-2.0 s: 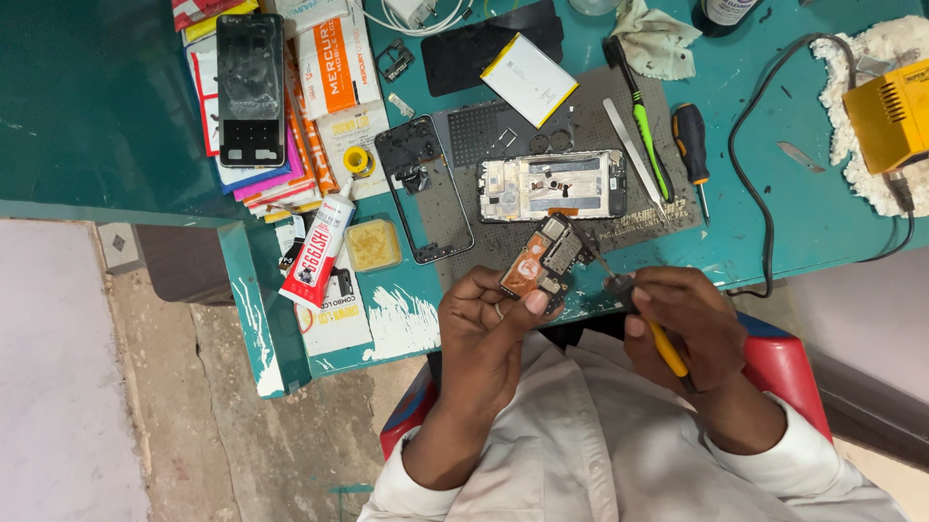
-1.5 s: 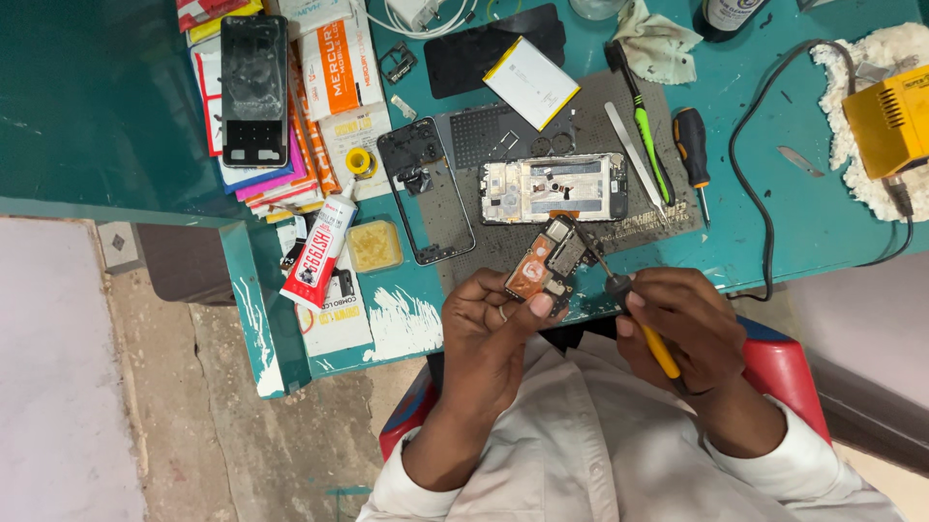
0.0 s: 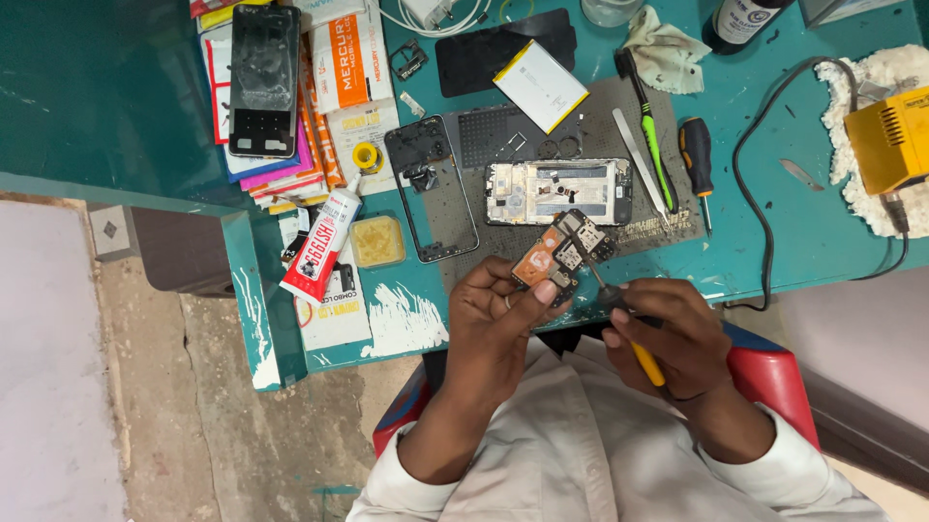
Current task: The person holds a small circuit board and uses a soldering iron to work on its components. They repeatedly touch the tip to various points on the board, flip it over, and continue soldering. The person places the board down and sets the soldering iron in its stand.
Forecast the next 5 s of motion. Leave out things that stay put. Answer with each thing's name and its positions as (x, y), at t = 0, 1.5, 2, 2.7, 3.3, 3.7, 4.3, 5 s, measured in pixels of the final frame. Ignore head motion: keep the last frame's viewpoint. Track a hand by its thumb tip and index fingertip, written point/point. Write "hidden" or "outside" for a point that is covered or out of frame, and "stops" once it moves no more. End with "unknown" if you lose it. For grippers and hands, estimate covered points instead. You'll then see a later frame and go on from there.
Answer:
small phone circuit board: (559, 254) (554, 256) (556, 259) (571, 279) (571, 279) (555, 265) (539, 256) (537, 255)
yellow and black handled tool (soldering iron or screwdriver): (631, 328) (628, 343) (645, 322) (684, 270) (670, 274) (676, 288) (636, 346) (633, 344)
left hand: (541, 288)/(528, 273) (537, 291)/(523, 281) (540, 296)/(524, 283) (544, 292)/(532, 283) (570, 297)/(556, 255) (557, 289)/(538, 264) (542, 295)/(519, 244) (537, 295)/(517, 246)
right hand: (606, 324)/(617, 314) (604, 333)/(611, 330) (628, 310)/(641, 297) (631, 304)/(664, 249) (611, 303)/(649, 253) (671, 321)/(656, 270) (621, 345)/(622, 323) (621, 338)/(622, 328)

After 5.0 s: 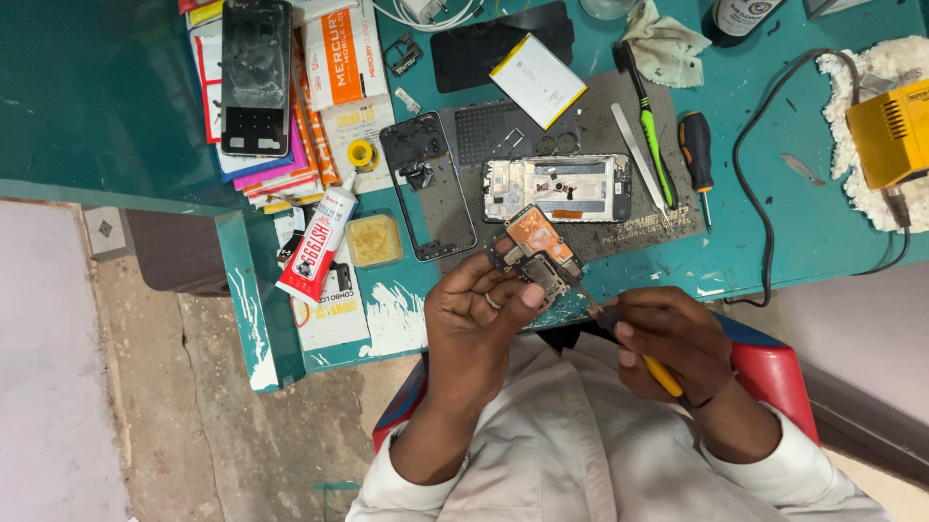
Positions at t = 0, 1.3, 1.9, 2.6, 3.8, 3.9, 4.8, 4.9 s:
small phone circuit board: (536, 254) (534, 252) (532, 253) (530, 254) (557, 260) stops
yellow and black handled tool (soldering iron or screwdriver): (633, 342) (632, 341) (653, 334) (706, 297) (659, 350) (659, 349) (654, 345) (656, 336)
left hand: (535, 294)/(515, 244) (534, 291)/(514, 243) (533, 291)/(513, 240) (554, 284)/(525, 215) (558, 309)/(496, 212) (560, 307)/(487, 204) (553, 303)/(533, 248) (556, 308)/(536, 255)
right hand: (620, 337)/(622, 326) (612, 330)/(616, 321) (645, 330)/(638, 300) (750, 329)/(700, 273) (659, 352)/(644, 320) (653, 352)/(637, 321) (634, 343)/(636, 316) (645, 348)/(649, 308)

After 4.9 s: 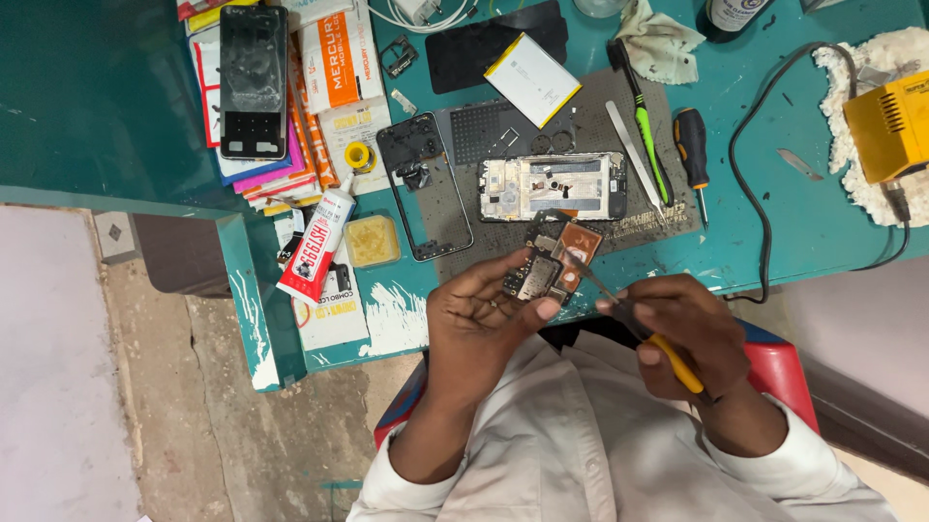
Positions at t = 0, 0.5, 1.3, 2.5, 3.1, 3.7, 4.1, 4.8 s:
small phone circuit board: (552, 260) (567, 277) (551, 263) (547, 264) (553, 275) (549, 272) (575, 280) (582, 284)
yellow and black handled tool (soldering iron or screwdriver): (649, 334) (645, 335) (645, 327) (655, 336) (673, 324) (681, 320) (705, 274) (682, 274)
left hand: (550, 307)/(530, 253) (559, 329)/(546, 272) (547, 312)/(530, 262) (540, 312)/(524, 260) (542, 320)/(529, 271) (536, 312)/(528, 264) (561, 305)/(552, 251) (576, 308)/(535, 228)
right hand: (638, 345)/(642, 306) (617, 334)/(630, 313) (628, 322)/(634, 292) (655, 339)/(645, 302) (672, 321)/(660, 288) (684, 314)/(668, 282) (657, 324)/(687, 247) (623, 302)/(663, 258)

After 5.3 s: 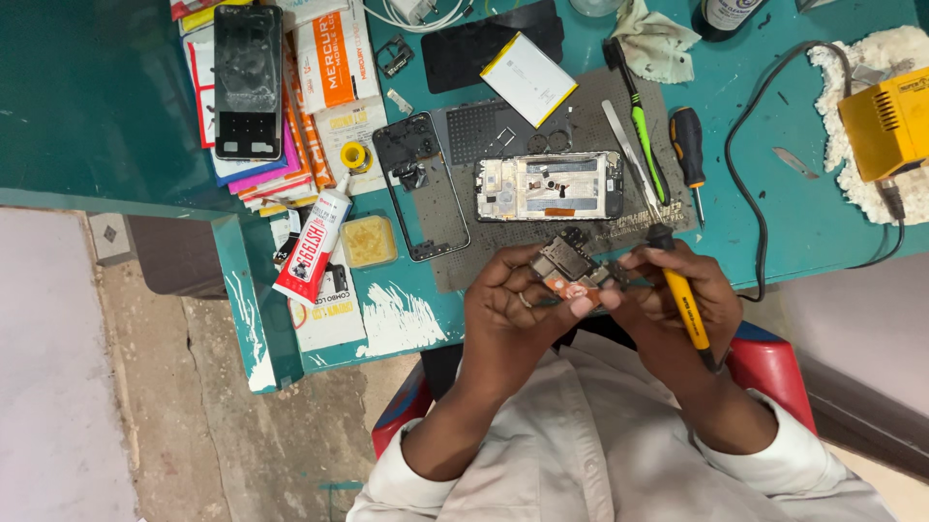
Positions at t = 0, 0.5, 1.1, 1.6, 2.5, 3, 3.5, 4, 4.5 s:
small phone circuit board: (576, 271) (535, 257) (532, 258) (532, 258) (517, 249) (583, 286) (597, 297) (576, 283) (586, 264)
yellow and black handled tool (soldering iron or screwdriver): (674, 274) (648, 336) (642, 333) (652, 338) (634, 342) (670, 288) (659, 271) (665, 263) (681, 263)
left hand: (580, 302)/(551, 247) (546, 288)/(515, 218) (538, 287)/(500, 217) (538, 288)/(498, 216) (532, 278)/(487, 212) (577, 310)/(547, 233) (590, 322)/(584, 291) (562, 309)/(578, 294) (568, 294)/(550, 239)
right hand: (617, 301)/(655, 256) (637, 338)/(645, 309) (628, 326)/(637, 310) (642, 337)/(646, 309) (619, 333)/(626, 320) (631, 320)/(658, 271) (618, 307)/(645, 255) (625, 294)/(650, 245) (631, 286)/(669, 244)

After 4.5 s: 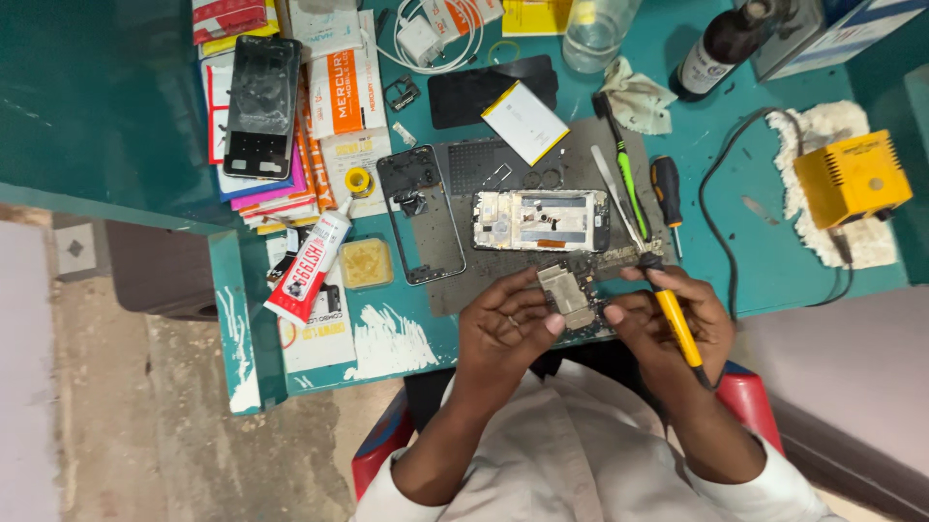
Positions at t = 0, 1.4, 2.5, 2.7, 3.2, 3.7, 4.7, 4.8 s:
small phone circuit board: (576, 293) (565, 262) (554, 254) (554, 255) (550, 256) (549, 257) (554, 250) (554, 249)
yellow and black handled tool (soldering iron or screwdriver): (663, 294) (639, 348) (626, 353) (625, 354) (624, 355) (628, 350) (617, 354) (617, 354)
left hand: (559, 320)/(542, 268) (557, 305)/(527, 246) (542, 306)/(519, 242) (541, 307)/(518, 243) (539, 309)/(516, 245) (539, 307)/(516, 245) (545, 304)/(522, 244) (545, 304)/(522, 244)
right hand: (617, 315)/(652, 276) (621, 352)/(643, 332) (604, 353)/(629, 337) (602, 354)/(629, 339) (601, 355)/(627, 340) (605, 352)/(631, 335) (597, 352)/(614, 339) (595, 354)/(613, 340)

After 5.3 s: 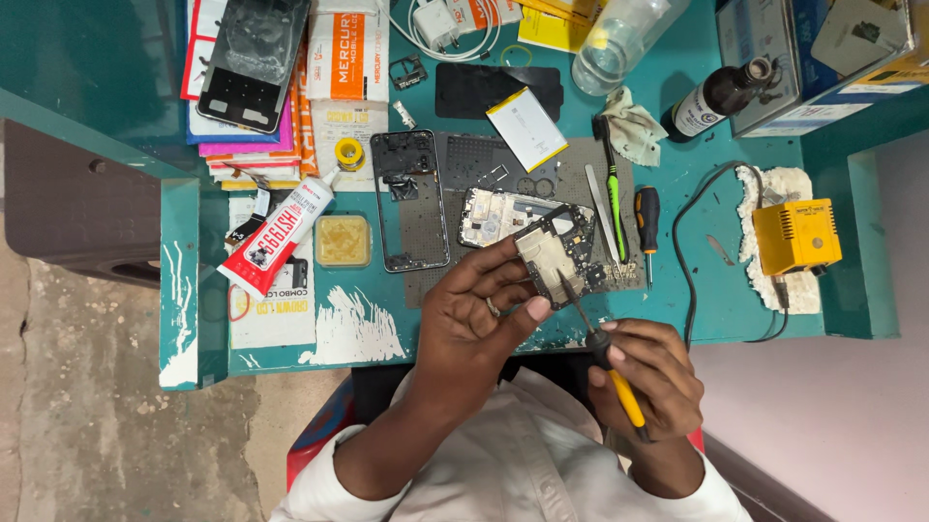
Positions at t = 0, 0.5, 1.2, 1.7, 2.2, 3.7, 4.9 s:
small phone circuit board: (557, 258) (567, 274) (542, 279) (561, 296) (569, 294) (567, 280) (570, 277)
yellow and black handled tool (soldering iron or screwdriver): (610, 364) (617, 360) (647, 372) (628, 358) (635, 354) (621, 350) (604, 360)
left hand: (542, 309)/(524, 243) (550, 320)/(541, 259) (543, 298)/(524, 246) (547, 321)/(556, 269) (545, 326)/(537, 249) (544, 316)/(524, 231) (542, 316)/(520, 231)
right hand: (589, 358)/(613, 349) (594, 355)/(619, 341) (628, 381)/(655, 355) (606, 355)/(631, 338) (618, 353)/(638, 332) (599, 350)/(621, 338) (581, 358)/(606, 353)

